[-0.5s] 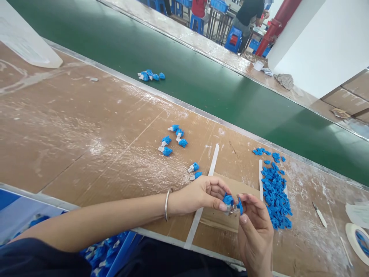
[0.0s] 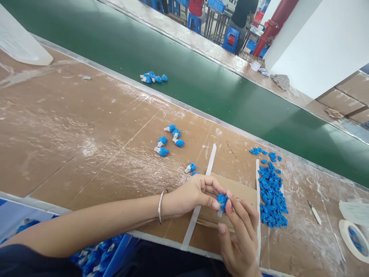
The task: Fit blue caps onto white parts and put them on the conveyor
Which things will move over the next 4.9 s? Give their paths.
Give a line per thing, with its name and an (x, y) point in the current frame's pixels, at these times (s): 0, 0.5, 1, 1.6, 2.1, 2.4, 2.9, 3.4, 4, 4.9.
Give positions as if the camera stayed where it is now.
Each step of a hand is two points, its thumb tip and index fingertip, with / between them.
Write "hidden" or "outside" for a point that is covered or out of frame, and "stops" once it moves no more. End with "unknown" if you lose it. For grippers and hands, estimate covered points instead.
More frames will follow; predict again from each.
blue and white part: (222, 202) (180, 167) (147, 139) stops
blue and white part: (191, 168) (191, 168) (192, 166) (201, 170) (209, 174) (221, 201) (219, 204) hidden hidden (151, 146)
bunch of blue and white parts: (153, 78) (153, 78) (153, 78) (153, 78) (153, 78) (153, 78) (153, 78) (153, 78) (211, 100) (221, 132)
small blue cap: hidden hidden hidden (244, 193) (237, 215) (239, 208) (221, 202) hidden hidden hidden
left hand: (225, 212)/(222, 197) (185, 149)/(190, 150) (193, 171)/(191, 170) (194, 165)/(199, 162) (214, 180)/(218, 174) (225, 214)/(231, 187) (223, 218)/(226, 195) (185, 147)/(189, 148) (212, 107)/(210, 96) (222, 135)/(223, 132)
right hand: (224, 225)/(225, 206) (264, 159)/(259, 161) (265, 161)/(262, 162) (247, 196)/(242, 186) (239, 222)/(240, 207) (243, 215)/(244, 202) (224, 224)/(222, 207) (250, 151)/(248, 150) (248, 158)/(247, 158) (236, 214)/(229, 201)

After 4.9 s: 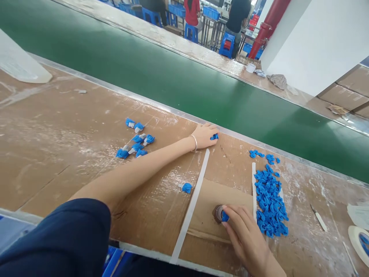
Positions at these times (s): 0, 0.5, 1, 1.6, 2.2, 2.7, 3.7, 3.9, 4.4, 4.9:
blue and white part: (186, 188) (206, 177) (205, 194) (205, 198) (206, 205) (194, 177) (149, 149) stops
bunch of blue and white parts: (213, 137) (181, 169) stops
blue and white part: hidden hidden hidden hidden hidden (183, 195) (190, 198) (193, 201) (205, 210) (210, 222)
small blue cap: (224, 216) (236, 226) (232, 211) (224, 206) (209, 204) hidden hidden hidden hidden hidden
small blue cap: hidden hidden hidden hidden hidden hidden hidden hidden (224, 219) (218, 227)
left hand: (216, 139)/(217, 136) (204, 184)/(210, 176) (209, 201)/(214, 192) (209, 205)/(215, 186) (206, 213)/(211, 185) (197, 180)/(201, 179) (185, 201)/(187, 198) (185, 195)/(187, 197) (207, 218)/(210, 208) (211, 239)/(215, 219)
right hand: (229, 224)/(221, 210) (242, 230)/(244, 214) (237, 217)/(242, 205) (226, 214)/(234, 203) (213, 213)/(207, 208) (243, 194)/(240, 182) (258, 183)/(254, 186) (256, 181)/(254, 184) (227, 225)/(219, 216) (224, 235)/(228, 222)

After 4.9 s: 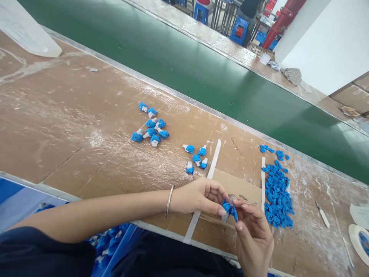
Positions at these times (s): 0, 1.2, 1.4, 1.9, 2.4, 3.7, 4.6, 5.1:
blue and white part: (227, 208) hidden hidden (178, 147) stops
blue and white part: (190, 168) (190, 168) (190, 168) (188, 172) (207, 179) (222, 203) (203, 193) (191, 182)
small blue cap: hidden hidden hidden hidden (262, 228) (238, 212) hidden hidden
left hand: (230, 222)/(229, 205) (185, 138)/(181, 139) (193, 150)/(191, 154) (184, 175)/(190, 173) (210, 187)/(207, 178) (227, 218)/(227, 200) (201, 199)/(207, 200) (183, 148)/(183, 149)
right hand: (240, 220)/(245, 209) (270, 228)/(263, 216) (271, 231)/(262, 213) (271, 242)/(264, 224) (268, 245)/(258, 230) (242, 223)/(247, 206) (267, 182)/(264, 175) (266, 169)/(260, 169)

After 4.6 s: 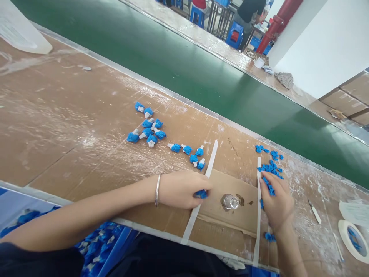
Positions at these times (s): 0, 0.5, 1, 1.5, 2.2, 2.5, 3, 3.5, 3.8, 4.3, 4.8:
blue and white part: (201, 194) (189, 183) (177, 172) (165, 162) stops
blue and white part: (186, 149) (186, 149) (195, 147) (218, 189) (223, 207) (222, 209) (220, 211) (207, 195) (194, 196) (169, 196) (169, 196)
small blue cap: hidden hidden hidden (251, 187) (236, 213) (232, 210) (222, 210) hidden hidden hidden hidden
small blue cap: hidden hidden hidden hidden hidden hidden hidden (269, 237) (272, 244) (281, 259) (278, 258)
left hand: (198, 200)/(205, 201) (180, 149)/(181, 150) (197, 149)/(198, 146) (224, 195)/(224, 187) (228, 216)/(226, 198) (228, 216)/(226, 201) (224, 217)/(222, 204) (205, 197)/(207, 198) (190, 175)/(189, 175) (197, 154)/(189, 154) (196, 152)/(193, 151)
right hand: (263, 181)/(260, 174) (261, 169)/(256, 169) (256, 178)/(251, 172) (252, 194)/(248, 180) (239, 222)/(243, 206) (231, 219)/(235, 207) (225, 238)/(223, 215) (267, 244)/(265, 229) (267, 244)/(264, 232) (305, 254)/(302, 248) (278, 263)/(273, 252)

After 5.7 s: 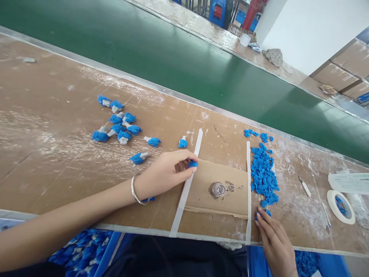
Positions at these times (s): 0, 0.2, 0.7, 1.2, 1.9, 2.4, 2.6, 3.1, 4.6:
blue and white part: (193, 164) (200, 183) (201, 191) (200, 200) hidden hidden hidden hidden (147, 175)
blue and white part: (184, 156) (184, 156) (184, 156) (184, 156) (184, 156) (184, 156) (189, 158) (186, 163) (197, 194)
small blue cap: (257, 219) (255, 217) (220, 193) (213, 203) hidden hidden hidden hidden hidden
small blue cap: hidden hidden (260, 215) (260, 215) (260, 202) (270, 214) (267, 215) hidden (197, 192)
left hand: (196, 168)/(197, 165) (203, 185)/(204, 179) (205, 198)/(207, 185) (207, 211)/(207, 192) (190, 192)/(195, 198) (180, 159)/(174, 161) (186, 161)/(189, 155) (186, 165)/(185, 164) (203, 203)/(206, 185)
right hand: (261, 229)/(254, 216) (259, 227)/(252, 215) (223, 201)/(221, 188) (218, 209)/(226, 191) (263, 212)/(263, 203) (270, 218)/(267, 209) (270, 226)/(262, 216) unknown

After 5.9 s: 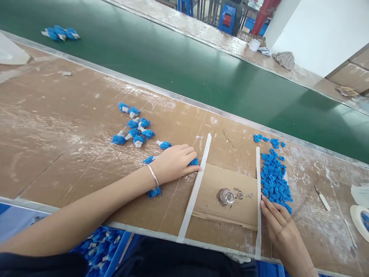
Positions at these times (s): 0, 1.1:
blue and white part: (194, 162) (209, 203)
left hand: (200, 168)/(190, 162) (216, 198)/(215, 202)
right hand: (269, 219)/(258, 204) (227, 219)/(233, 199)

